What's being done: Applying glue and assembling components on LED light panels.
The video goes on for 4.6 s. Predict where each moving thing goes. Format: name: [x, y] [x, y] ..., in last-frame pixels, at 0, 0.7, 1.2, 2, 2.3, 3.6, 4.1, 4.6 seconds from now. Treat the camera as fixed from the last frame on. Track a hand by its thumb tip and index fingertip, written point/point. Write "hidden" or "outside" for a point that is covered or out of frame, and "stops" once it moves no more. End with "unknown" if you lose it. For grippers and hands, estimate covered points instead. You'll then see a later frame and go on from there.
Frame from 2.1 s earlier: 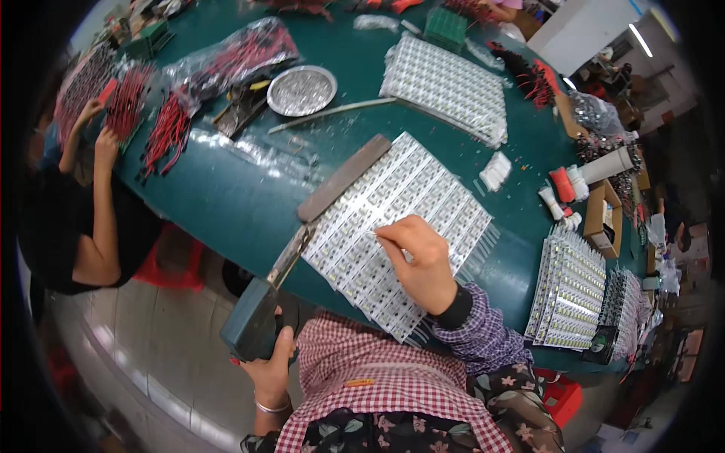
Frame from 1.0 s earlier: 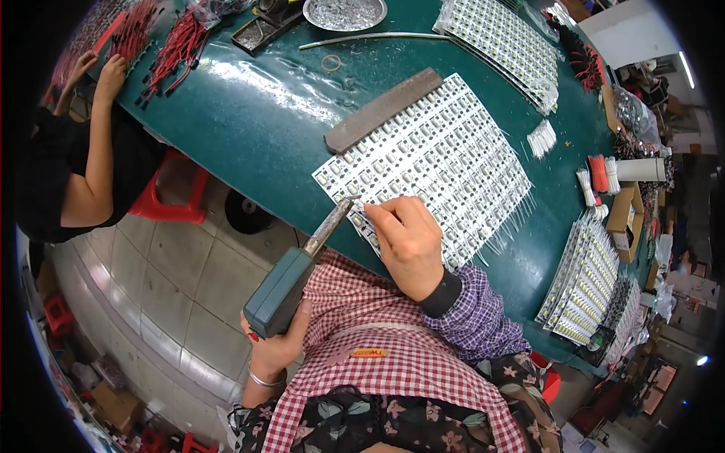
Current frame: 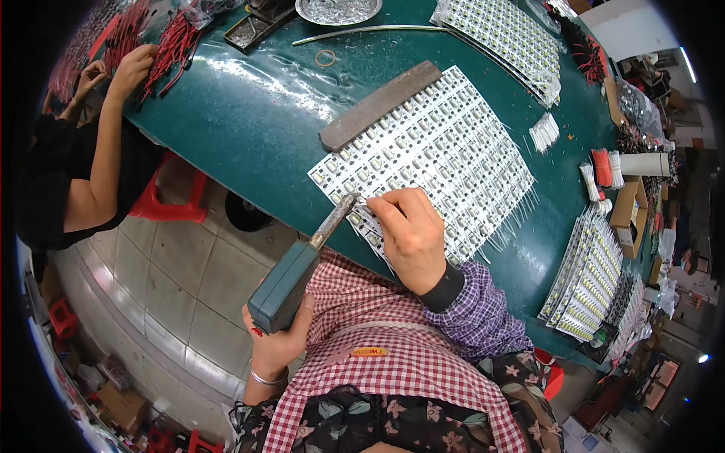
dark green soldering gun: [287, 283] [275, 290] [273, 289] [282, 286] [278, 285] [284, 276] [278, 278] [276, 281]
right hand: [390, 218]/[375, 201] [394, 221]/[387, 205] [367, 221]/[365, 211] [366, 221]/[364, 213] [365, 222]/[363, 212] [380, 212]/[378, 199] [381, 213]/[378, 199] [385, 218]/[380, 204]

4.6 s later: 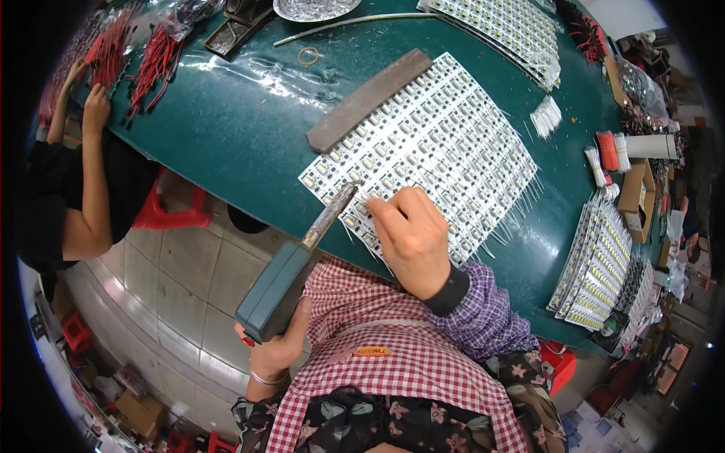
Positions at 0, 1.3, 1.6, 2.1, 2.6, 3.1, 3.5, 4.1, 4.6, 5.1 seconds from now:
dark green soldering gun: [275, 288] [281, 288] [280, 282] [288, 275] [297, 269] [289, 276] [296, 270] [286, 275] [288, 271] [300, 266]
left hand: [305, 301]/[292, 290] [309, 301]/[297, 289] [309, 297]/[296, 285] [316, 292]/[304, 279] [319, 286]/[311, 274] [315, 290]/[305, 276] [319, 287]/[309, 274] [317, 289]/[304, 280] [317, 285]/[305, 273] [324, 281]/[314, 269]
right hand: [382, 217]/[375, 204] [389, 201]/[384, 191] [406, 215]/[402, 199] [387, 199]/[386, 191] [388, 199]/[388, 190] [387, 198]/[389, 191] [388, 197]/[389, 190] [389, 199]/[389, 191] [395, 188]/[398, 180] [397, 187]/[398, 180]

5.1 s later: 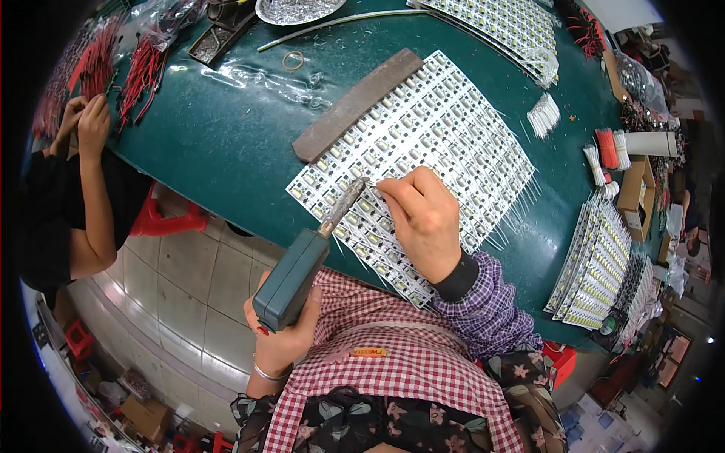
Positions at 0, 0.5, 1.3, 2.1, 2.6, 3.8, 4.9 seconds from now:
dark green soldering gun: [292, 276] [282, 282] [297, 267] [291, 268] [289, 270] [292, 267] [297, 256]
left hand: [316, 291]/[306, 280] [312, 297]/[300, 284] [319, 286]/[311, 274] [318, 284]/[308, 272] [318, 285]/[307, 273] [319, 283]/[310, 271] [328, 272]/[318, 261]
right hand: [387, 195]/[388, 188] [389, 194]/[389, 187] [393, 189]/[393, 185] [392, 188]/[391, 183] [395, 193]/[397, 190] [402, 182]/[400, 176] [404, 176]/[407, 172]

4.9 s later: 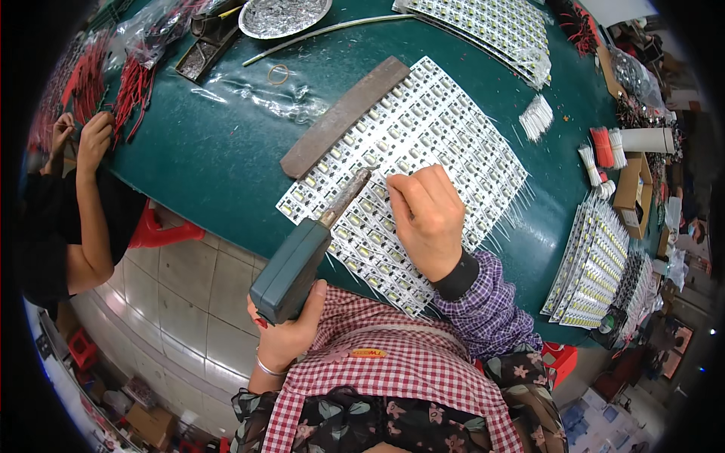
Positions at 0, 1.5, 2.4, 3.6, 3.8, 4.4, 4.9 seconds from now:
dark green soldering gun: [291, 270] [298, 267] [218, 320] hidden hidden [239, 211] [248, 207]
left hand: [321, 285]/[312, 274] [326, 282]/[316, 272] [265, 313]/[235, 283] [87, 287]/[54, 264] [74, 301]/[46, 276] [279, 246]/[255, 214] [273, 240]/[277, 212]
right hand: [394, 188]/[397, 184] [403, 179]/[405, 175] [402, 179]/[404, 175] [514, 135]/[522, 138] [520, 136]/[529, 136] [520, 132]/[524, 132] [534, 136]/[536, 134]

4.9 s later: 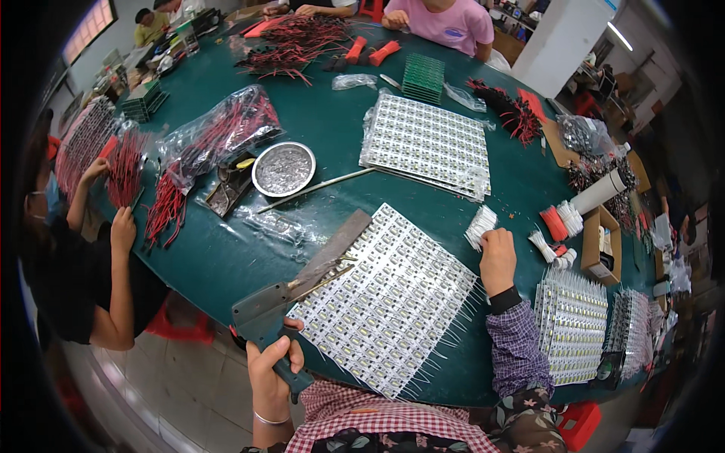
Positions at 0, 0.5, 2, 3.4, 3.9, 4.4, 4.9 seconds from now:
dark green soldering gun: [265, 315] [269, 323] [307, 348] [304, 347] [311, 346] [302, 352] [310, 343]
left hand: [282, 338]/[285, 320] [285, 341]/[281, 319] [326, 361]/[316, 353] [325, 358]/[316, 352] [329, 359]/[320, 352] [326, 362]/[317, 356] [331, 357]/[322, 349]
right hand: [484, 241]/[484, 239] [393, 275]/[392, 270] [379, 302]/[374, 294] [387, 293]/[384, 287] stops

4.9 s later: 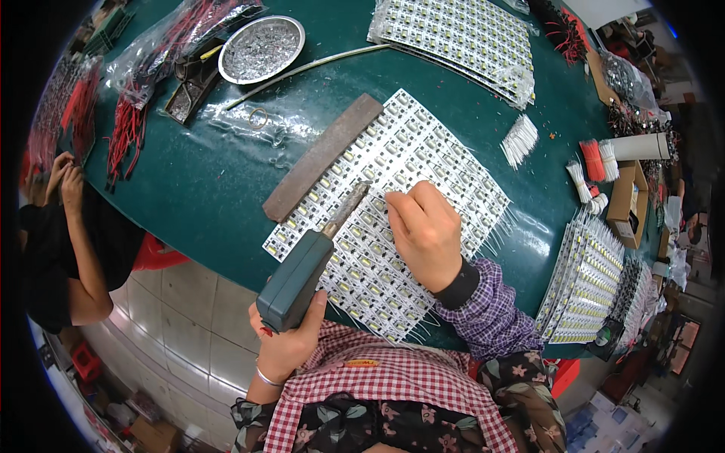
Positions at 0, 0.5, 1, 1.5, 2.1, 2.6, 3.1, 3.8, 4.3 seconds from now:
dark green soldering gun: [296, 279] [303, 271] [293, 277] [297, 272] [306, 267] [298, 272] [300, 264] [313, 255] [299, 257]
left hand: [323, 295]/[312, 286] [327, 290]/[317, 282] [323, 293]/[312, 288] [325, 290]/[317, 283] [332, 285]/[320, 278] [327, 290]/[317, 284] [329, 284]/[320, 276] [339, 275]/[327, 266] [333, 279]/[319, 267]
right hand: [395, 207]/[396, 203] [391, 206]/[392, 201] [392, 206]/[393, 203] [401, 192]/[404, 190] [399, 195]/[400, 192] [397, 193]/[399, 189] [400, 187]/[404, 184] stops

